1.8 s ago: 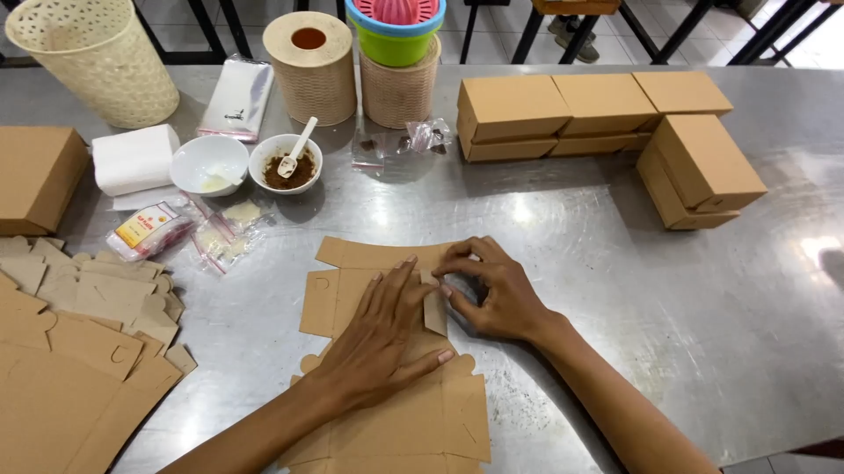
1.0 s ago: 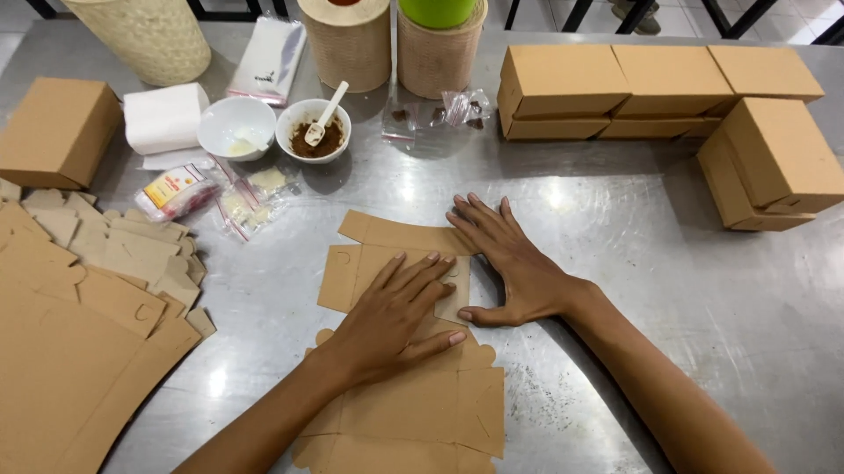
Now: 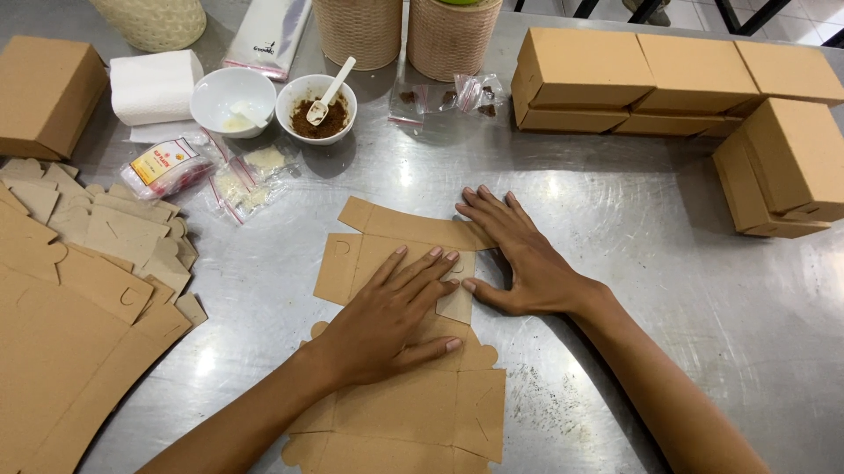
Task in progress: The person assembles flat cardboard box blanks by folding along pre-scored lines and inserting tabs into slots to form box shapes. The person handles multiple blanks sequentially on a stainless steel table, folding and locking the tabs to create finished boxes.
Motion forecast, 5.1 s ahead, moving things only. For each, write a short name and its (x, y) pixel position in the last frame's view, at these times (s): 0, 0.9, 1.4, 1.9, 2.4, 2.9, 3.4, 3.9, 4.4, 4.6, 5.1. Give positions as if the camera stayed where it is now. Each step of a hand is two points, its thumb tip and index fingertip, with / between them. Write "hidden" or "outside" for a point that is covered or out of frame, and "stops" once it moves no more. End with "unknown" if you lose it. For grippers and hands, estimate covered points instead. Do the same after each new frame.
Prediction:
left hand: (463, 344)/(460, 289) (461, 345)/(458, 290) (459, 345)/(457, 290) (459, 345)/(458, 288) (458, 345)/(457, 290) (427, 304)/(428, 253) (347, 307)/(339, 233) (333, 312)/(337, 234) (336, 315)/(337, 237) (336, 316)/(337, 239) (349, 292)/(358, 235)
right hand: (463, 284)/(453, 207) (456, 302)/(446, 216) (471, 255)/(454, 207) (459, 300)/(450, 211) (457, 325)/(446, 214) (461, 281)/(452, 209) (468, 253)/(453, 211) (469, 293)/(443, 232) (448, 289)/(397, 241) (440, 289)/(388, 254) (446, 302)/(387, 253)

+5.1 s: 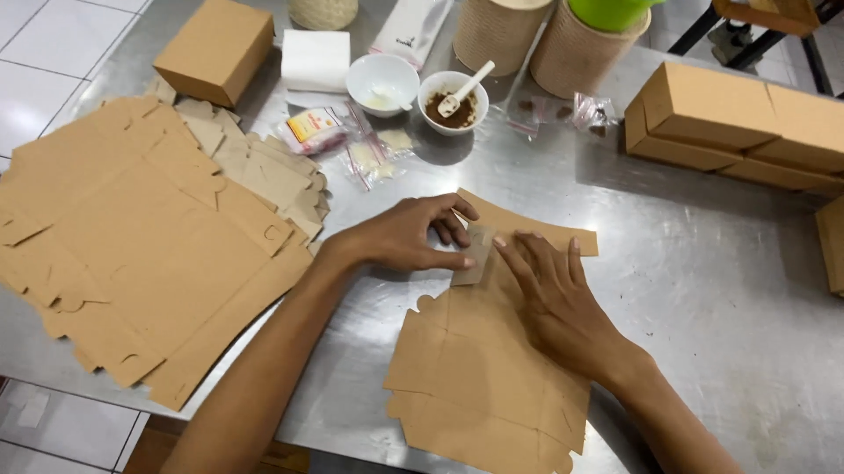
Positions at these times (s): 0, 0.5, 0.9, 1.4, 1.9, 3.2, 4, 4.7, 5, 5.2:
left hand: (471, 268)/(476, 220) (466, 225)/(465, 208) (461, 243)/(467, 218) (456, 275)/(467, 226) (460, 267)/(468, 221) (451, 291)/(473, 211) (463, 230)/(465, 203) (460, 255)/(469, 208) (455, 278)/(470, 216) (452, 284)/(471, 218)
right hand: (536, 299)/(495, 242) (534, 297)/(481, 267) stops

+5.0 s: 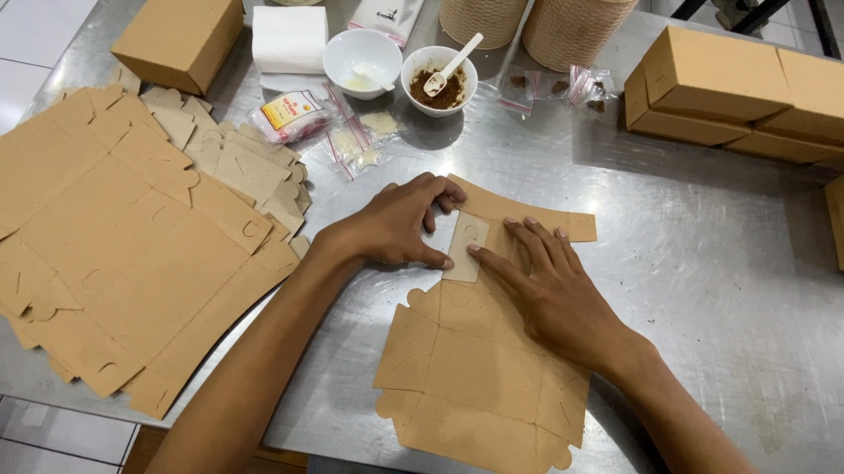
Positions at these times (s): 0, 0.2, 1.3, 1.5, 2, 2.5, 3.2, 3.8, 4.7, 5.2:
flat brown cardboard box blank: (491, 316) (491, 316) (490, 319) (488, 320) (492, 325) (497, 245) (510, 273) (485, 297) stops
left hand: (446, 269)/(460, 202) (443, 276)/(462, 205) (454, 220)/(458, 196) (455, 235)/(462, 200) (484, 273)/(460, 206) (448, 175)/(443, 132) (377, 196)/(395, 214) (511, 321)/(524, 259) (514, 320)/(533, 261) (511, 317)/(527, 291)
right hand: (531, 289)/(475, 255) (531, 289)/(475, 255) (530, 289)/(475, 255) (538, 289)/(477, 253) (561, 263)/(580, 254) (607, 233)/(611, 196) (631, 343)/(603, 337) (591, 311)/(589, 298) (544, 295)/(544, 287) (548, 311)/(548, 284)

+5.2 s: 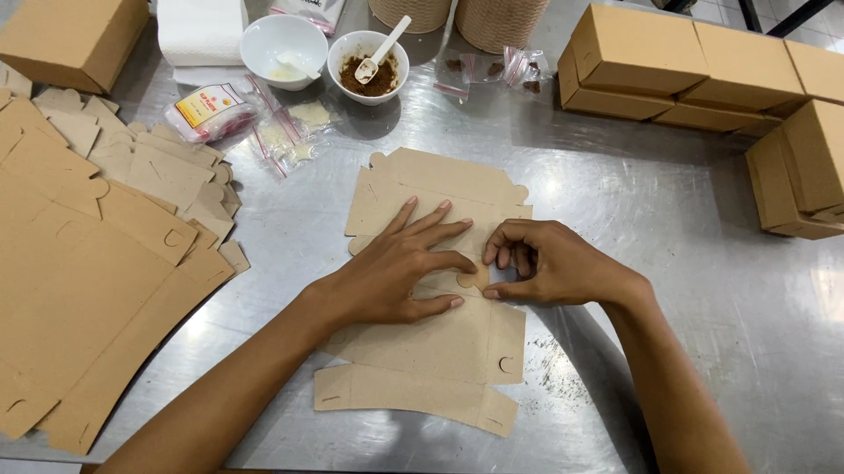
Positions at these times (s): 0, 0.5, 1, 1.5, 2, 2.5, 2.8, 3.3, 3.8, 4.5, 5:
left hand: (457, 304)/(472, 276) (457, 304)/(472, 275) (459, 306)/(471, 275) (458, 306)/(472, 276) (458, 306)/(470, 276) (459, 307)/(469, 276) (457, 306)/(470, 276) (458, 305)/(471, 275) (459, 306)/(471, 275) (458, 306)/(470, 276) (404, 238)/(404, 224)
right hand: (493, 294)/(493, 267) (486, 269)/(489, 254) (489, 260)/(488, 248) (493, 293)/(486, 250) (492, 291)/(484, 248) (486, 256)/(486, 247) (488, 263)/(484, 247) (492, 292)/(486, 257) (490, 289)/(483, 255) (487, 258)/(485, 248) (490, 277)/(482, 252)

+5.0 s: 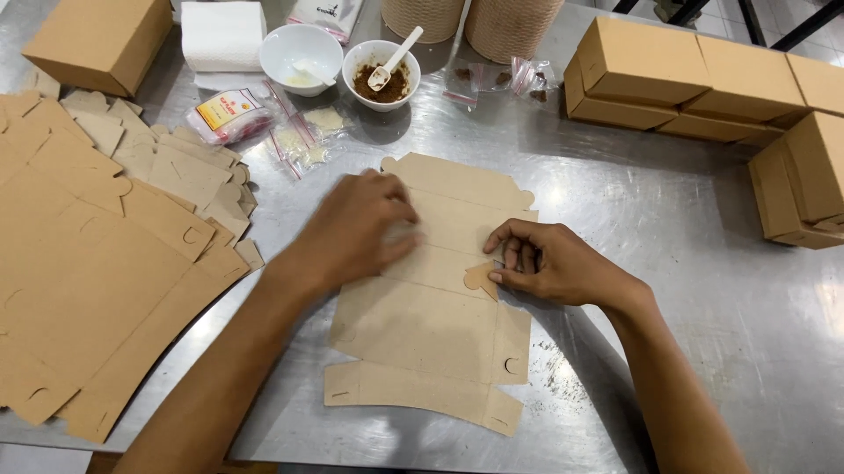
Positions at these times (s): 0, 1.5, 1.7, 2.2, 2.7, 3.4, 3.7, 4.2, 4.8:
flat brown cardboard box blank: (434, 286) (443, 280) (449, 279) stops
left hand: (414, 239)/(414, 226) (408, 260)/(404, 260) (397, 267)/(403, 263) (393, 255)/(398, 222) (394, 280)/(403, 225) (396, 264)/(400, 217) (396, 255)/(399, 215) (392, 286)/(406, 219) (397, 257)/(407, 216)
right hand: (496, 279)/(489, 254) (408, 275)/(393, 204) (415, 255)/(399, 205) (422, 262)/(405, 212) stops

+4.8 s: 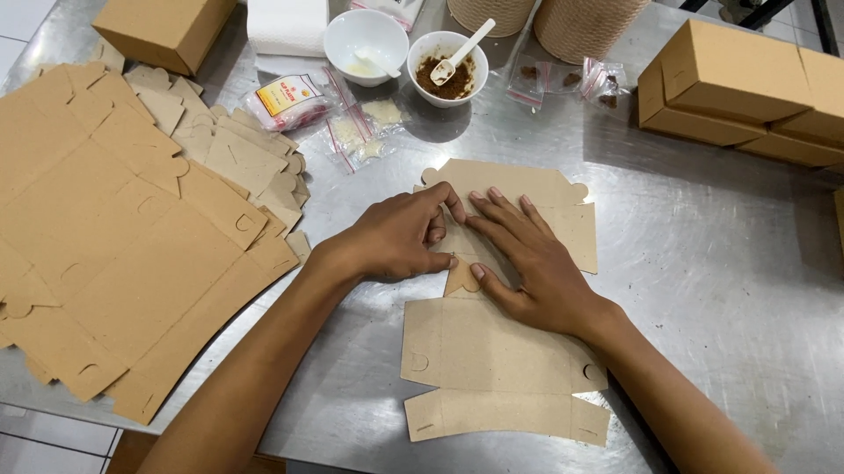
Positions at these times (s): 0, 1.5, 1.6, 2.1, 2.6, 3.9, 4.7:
left hand: (446, 264)/(459, 221) (446, 267)/(458, 237) (446, 260)/(458, 237) (449, 257)/(455, 239) (448, 275)/(455, 241) (446, 257)/(459, 236) (448, 284)/(459, 275)
right hand: (473, 272)/(460, 219) (474, 272)/(462, 221) (473, 272)/(461, 221) (474, 269)/(461, 220) (473, 271)/(461, 220) (474, 272)/(462, 221) (587, 279)/(551, 280)

